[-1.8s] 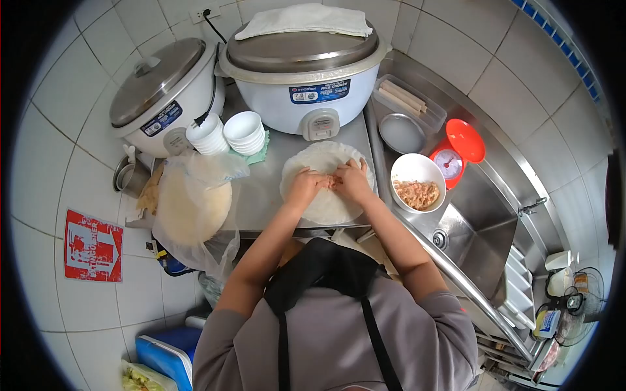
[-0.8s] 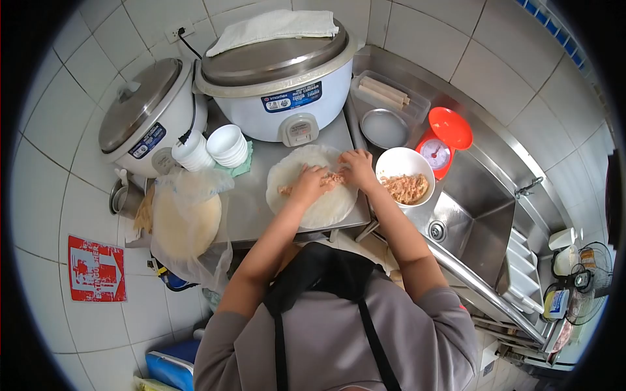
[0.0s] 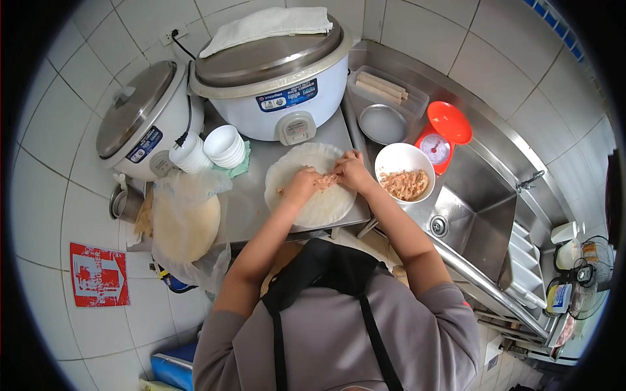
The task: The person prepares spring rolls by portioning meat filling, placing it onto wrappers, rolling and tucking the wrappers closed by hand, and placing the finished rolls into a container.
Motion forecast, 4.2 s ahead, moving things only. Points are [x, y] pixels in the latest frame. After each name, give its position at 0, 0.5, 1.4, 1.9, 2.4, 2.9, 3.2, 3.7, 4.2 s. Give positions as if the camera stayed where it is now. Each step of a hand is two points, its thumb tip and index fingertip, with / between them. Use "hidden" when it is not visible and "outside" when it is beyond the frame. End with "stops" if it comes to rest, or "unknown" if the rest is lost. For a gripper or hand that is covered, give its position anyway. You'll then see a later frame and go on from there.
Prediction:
round wrapper / spring roll: [311, 186] [311, 186] [310, 186] [310, 181] [306, 171] [309, 166] [308, 169] stops
portion of meat filling: [322, 182] [304, 186] [311, 184] [311, 184] hidden hidden hidden hidden hidden
left hand: [326, 191]/[325, 178] [300, 192]/[297, 180] [295, 220]/[294, 209] [292, 208]/[290, 205] [285, 169]/[281, 165] [284, 154]/[279, 159] [279, 151]/[284, 160] [285, 156]/[293, 158] [291, 159]/[288, 154]
right hand: [338, 183]/[332, 175] [314, 186]/[311, 179] [342, 181]/[339, 165] [346, 193]/[341, 176] [335, 158]/[335, 151] [292, 179]/[292, 176] [283, 186]/[283, 182] [299, 191]/[300, 183] [317, 185]/[315, 177]

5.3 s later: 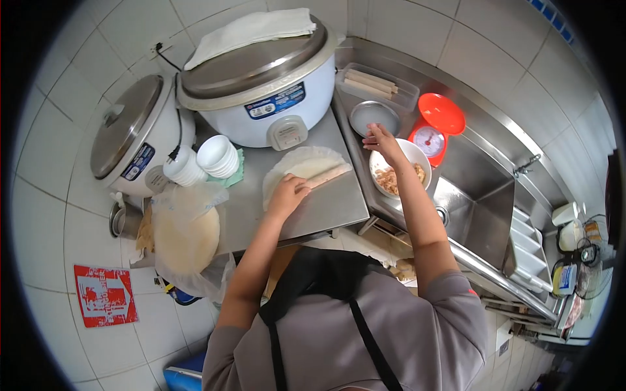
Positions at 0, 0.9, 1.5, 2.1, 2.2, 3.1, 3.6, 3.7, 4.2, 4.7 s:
round wrapper / spring roll: [308, 177] [310, 177] [306, 184] [298, 186] [297, 183] [299, 173] [303, 175] stops
left hand: [308, 189]/[304, 181] [318, 186]/[315, 177] [306, 199]/[299, 186] [280, 199]/[279, 195] [273, 198]/[273, 195] [299, 175]/[297, 168] [304, 183]/[304, 172] [300, 187]/[299, 175] [268, 199]/[263, 189] [268, 200]/[264, 191]
right hand: [372, 125]/[367, 129] [369, 174]/[368, 163] [320, 189]/[316, 180] [327, 177]/[323, 171] [326, 171]/[323, 167] [308, 173]/[305, 169] [313, 181]/[307, 171] [313, 182]/[307, 173] [372, 127]/[381, 134] [279, 182]/[289, 171]

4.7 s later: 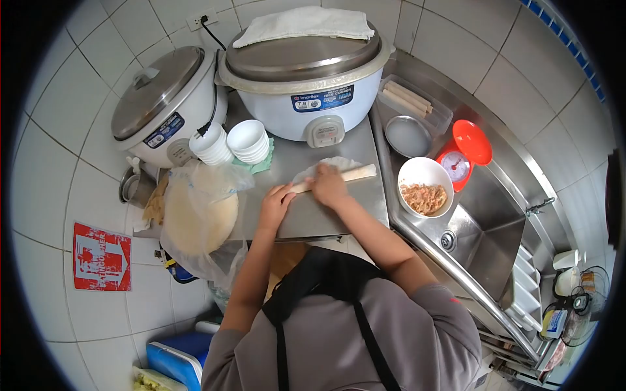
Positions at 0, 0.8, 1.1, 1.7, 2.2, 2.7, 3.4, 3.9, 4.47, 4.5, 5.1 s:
round wrapper / spring roll: [332, 179] [328, 181] [333, 179] [333, 177] [329, 169] [330, 159] [352, 150] [341, 180] [320, 191] [320, 191] [313, 185]
left hand: [294, 194]/[291, 184] [298, 196]/[295, 184] [313, 189]/[314, 178] [328, 185]/[329, 175] [328, 170]/[328, 164] [330, 167]/[330, 155] [371, 142]/[362, 132] [364, 165]/[358, 166] [343, 182]/[335, 176] [344, 182]/[335, 177] [337, 168]/[329, 165]
right hand: [308, 178]/[319, 170] [342, 171]/[353, 170] [358, 180]/[354, 170] [346, 172]/[347, 169] [338, 168]/[339, 164] [349, 163]/[346, 150] [366, 150]/[364, 131] [358, 166]/[354, 160] [343, 166]/[325, 167] [341, 164]/[323, 164] [320, 156]/[314, 146]

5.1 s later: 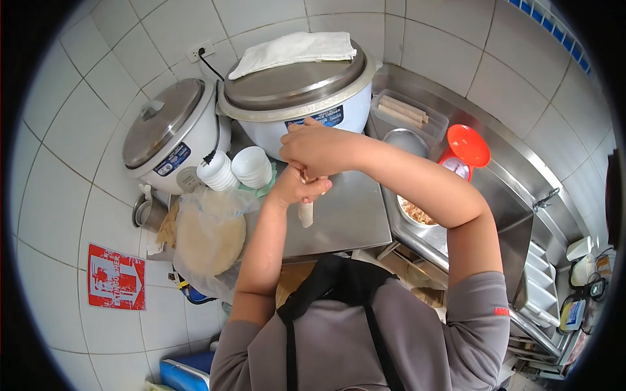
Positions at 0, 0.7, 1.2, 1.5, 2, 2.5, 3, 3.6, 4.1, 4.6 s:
round wrapper / spring roll: [306, 202] [304, 165] [323, 183] [320, 174] [320, 193] [322, 216] [319, 218] [313, 195] [310, 201] [313, 195]
left hand: [327, 185]/[320, 183] [230, 141]/[276, 126] [327, 172]/[332, 180] [337, 154]/[335, 157] [340, 170]/[334, 170] [350, 206]/[348, 197] [347, 195]/[343, 192] [313, 158]/[301, 159] [315, 158]/[295, 154] [256, 175]/[275, 163]
right hand: [310, 175]/[304, 167] [345, 180]/[341, 171] [340, 146]/[323, 132] [339, 173]/[331, 158] [320, 190]/[320, 172] [344, 197]/[320, 200] [327, 185]/[323, 182] [305, 190]/[305, 177] [297, 186]/[299, 171] [334, 207]/[332, 195]

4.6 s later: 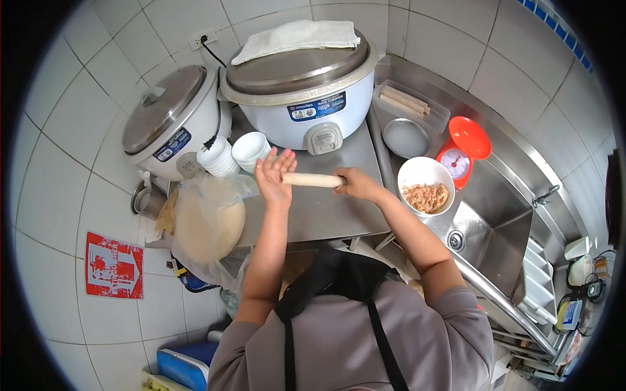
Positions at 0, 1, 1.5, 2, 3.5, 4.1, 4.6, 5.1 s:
round wrapper / spring roll: [314, 180] [333, 189] [332, 192] [338, 191] [405, 100] [398, 103] hidden hidden
left hand: [257, 159]/[276, 148] [310, 197]/[309, 191] [312, 201]/[311, 196] [323, 218]/[322, 205] [311, 213]/[302, 205] [313, 213]/[304, 205] [242, 215]/[235, 211] [231, 224]/[227, 221]
right hand: [335, 193]/[333, 181] [357, 183]/[361, 173] [337, 194]/[349, 184] [351, 206]/[359, 184] [403, 104]/[406, 101] [398, 98]/[396, 96] [455, 67]/[449, 63] [405, 101]/[397, 98]

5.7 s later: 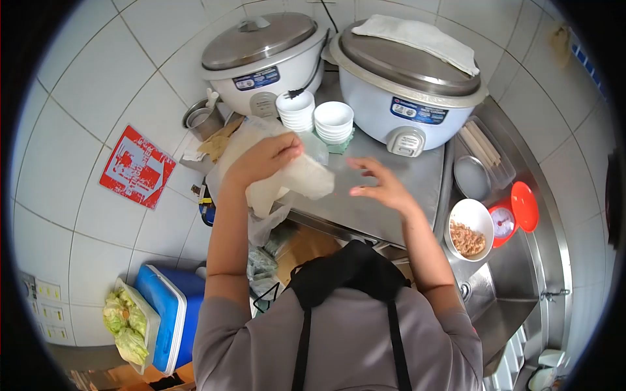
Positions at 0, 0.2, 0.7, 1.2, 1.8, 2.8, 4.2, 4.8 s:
round spring roll wrapper: [289, 179] [324, 176] [402, 210] [396, 200] [393, 196] stops
portion of meat filling: hidden hidden hidden hidden [455, 232] [526, 207] [524, 203] [530, 210]
left hand: [296, 154]/[297, 154] [338, 122]/[339, 122] [372, 216]/[377, 204] [368, 209]/[372, 190] [361, 204]/[363, 193] stops
right hand: [353, 188]/[349, 170] [362, 175]/[358, 165] [447, 208]/[450, 203] [419, 209]/[431, 204] [444, 241]/[458, 230] [525, 199]/[524, 193] [524, 210]/[533, 211] [539, 208]/[544, 207]

